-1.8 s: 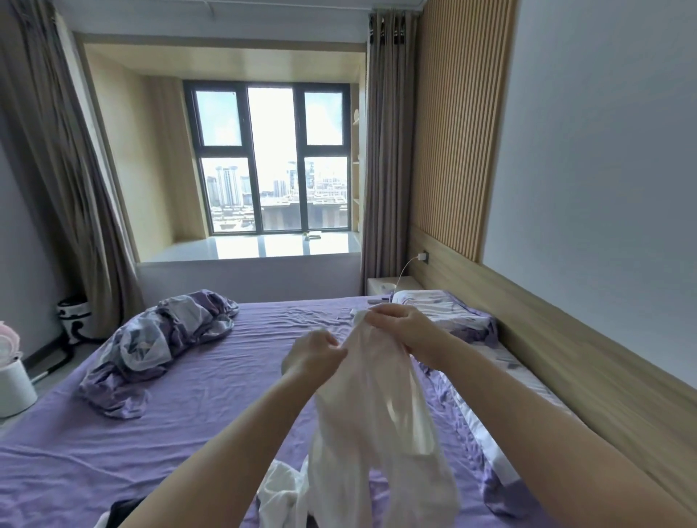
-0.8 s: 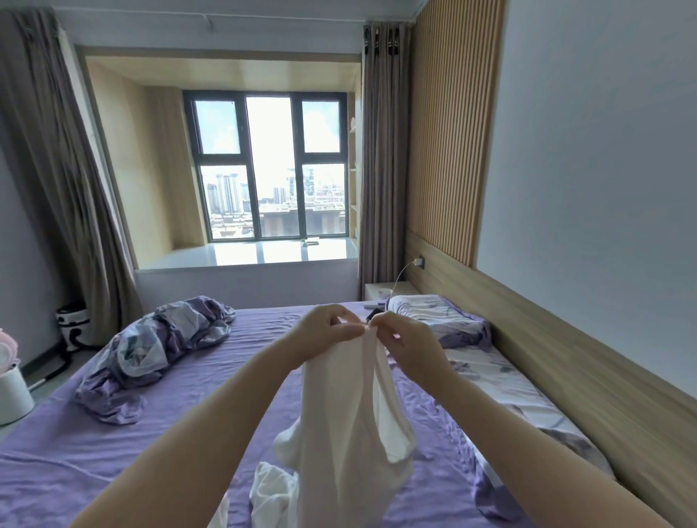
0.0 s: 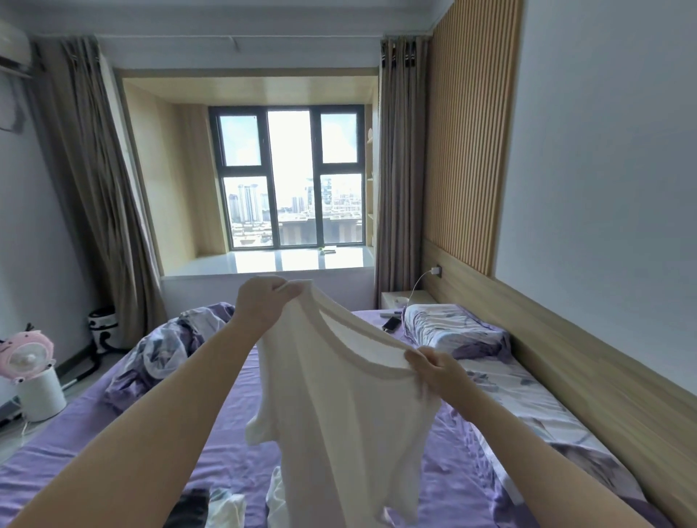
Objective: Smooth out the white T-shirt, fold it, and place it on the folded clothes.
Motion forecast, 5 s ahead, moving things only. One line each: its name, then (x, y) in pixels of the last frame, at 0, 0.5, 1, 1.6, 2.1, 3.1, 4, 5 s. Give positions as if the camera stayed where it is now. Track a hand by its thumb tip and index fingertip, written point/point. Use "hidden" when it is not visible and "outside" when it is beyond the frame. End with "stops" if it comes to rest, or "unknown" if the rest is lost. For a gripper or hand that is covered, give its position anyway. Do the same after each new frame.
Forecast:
white T-shirt: (340, 425) (333, 446) (336, 504) outside outside outside outside outside
crumpled pale garment: (277, 503) (277, 503) (277, 503) (277, 503) (277, 503) (343, 423) (351, 430) (349, 454)
left hand: (300, 281)/(283, 306) (275, 293)/(260, 317) (294, 349)/(280, 352) (307, 401)/(297, 403) (339, 483)/(339, 491) (344, 462)/(343, 463) (353, 482)/(353, 463) (313, 517)/(302, 518)
right hand: (405, 353)/(419, 371) (401, 342)/(425, 358) (416, 377)/(433, 391) (425, 410)/(467, 423) (412, 488)/(423, 491) (388, 486)/(388, 485) (402, 503)/(410, 501) outside

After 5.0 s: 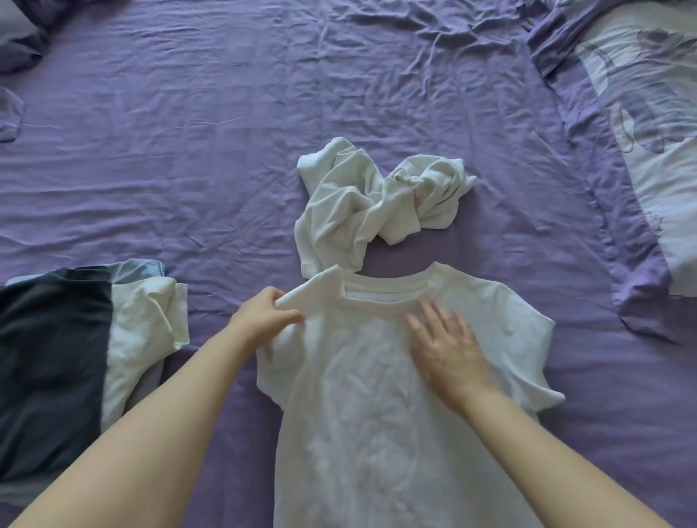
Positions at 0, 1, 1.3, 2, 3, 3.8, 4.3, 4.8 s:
white T-shirt: (392, 441) (410, 437) (404, 413) (400, 400) (390, 409) (410, 426) (410, 451) (415, 462)
left hand: (306, 316)/(289, 307) (277, 336)/(259, 334) (266, 345)/(246, 351) (224, 348)/(218, 295) (505, 393)/(493, 340) (479, 362)/(474, 316) (456, 349)/(460, 310) (457, 375)/(444, 326)
right hand: (426, 361)/(419, 325) (313, 386)/(312, 340) (291, 319)/(280, 293) (287, 335)/(280, 314) (504, 335)/(519, 297) (503, 324)/(521, 306) (471, 377)/(463, 346) (470, 403)/(467, 354)

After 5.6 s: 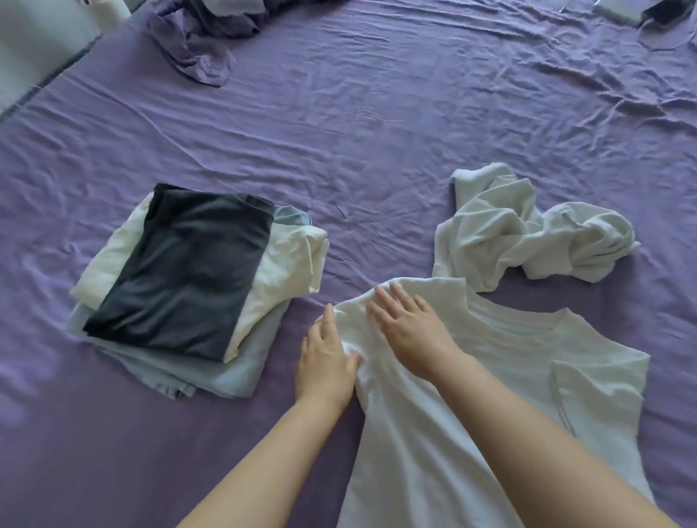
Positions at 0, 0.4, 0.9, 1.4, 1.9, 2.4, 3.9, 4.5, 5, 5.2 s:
white T-shirt: (479, 435) (443, 418) (471, 422) (472, 440) (507, 493) (495, 517) outside outside outside outside
left hand: (354, 346)/(325, 297) (351, 331)/(347, 270) (375, 324)/(335, 269) (350, 336)/(341, 340) (362, 438)/(357, 421) (382, 397)/(382, 426) outside outside outside outside
right hand: (384, 322)/(366, 295) (387, 284)/(378, 274) (380, 293)/(380, 293) (405, 292)/(401, 290) (412, 507)/(412, 469) (561, 523)/(538, 464) outside outside outside outside

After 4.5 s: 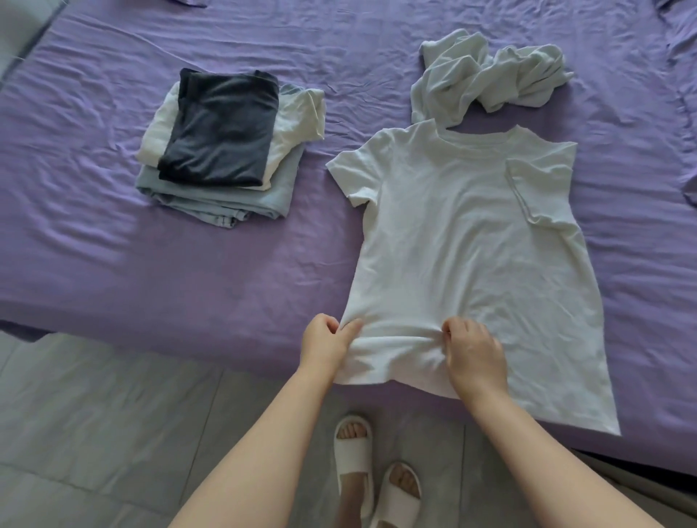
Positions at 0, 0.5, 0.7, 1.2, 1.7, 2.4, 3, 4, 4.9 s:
white T-shirt: (476, 261) (474, 265) (471, 267) (471, 269) (473, 268) (469, 259) (479, 243) (474, 237) (477, 216)
left hand: (359, 320)/(340, 332) (342, 359)/(334, 357) (334, 360)/(323, 349) (437, 376)/(458, 344) (499, 367)/(510, 328) (554, 278)/(563, 241) (557, 222)/(585, 189) (367, 164)/(360, 135) (424, 139)/(411, 143)
right hand: (457, 342)/(448, 335) (418, 387)/(429, 364) (452, 392)/(437, 361) (509, 418)/(513, 419) (609, 370)/(595, 336) (566, 267)/(563, 232) (596, 240)/(602, 225) (432, 209)/(432, 184) (425, 205)/(432, 175)

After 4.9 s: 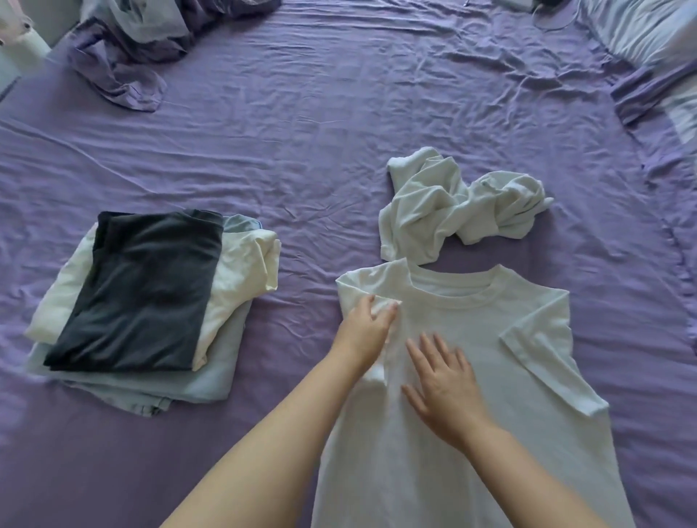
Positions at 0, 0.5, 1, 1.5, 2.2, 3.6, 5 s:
white T-shirt: (468, 408) (456, 434) (469, 463) (477, 473) (486, 473) (467, 375) (461, 351)
left hand: (397, 306)/(382, 298) (404, 369)/(393, 325) outside/(451, 525) outside outside (408, 296)/(405, 300) (423, 315)/(408, 270)
right hand: (402, 378)/(409, 333) (435, 410)/(443, 385) outside/(482, 519) outside outside (547, 314)/(543, 310) (511, 306)/(515, 280)

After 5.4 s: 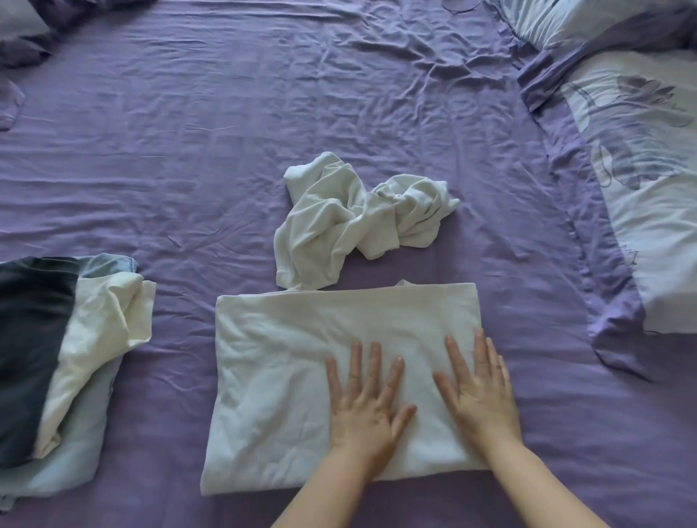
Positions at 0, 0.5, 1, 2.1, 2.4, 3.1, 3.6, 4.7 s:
white T-shirt: (348, 386) (345, 385) (311, 395) (274, 403) (280, 401) (277, 395) (60, 362) outside
left hand: (409, 406)/(391, 367) (407, 397)/(397, 353) (313, 376)/(316, 370) (221, 430)/(209, 435) (226, 423)/(215, 402) (231, 375)/(238, 380) outside outside
right hand: (444, 373)/(460, 332) (450, 378)/(454, 331) (345, 361)/(317, 336) (235, 328)/(226, 319) (265, 348)/(246, 302) (309, 357)/(316, 310) (113, 300)/(115, 288) (18, 355)/(23, 323)

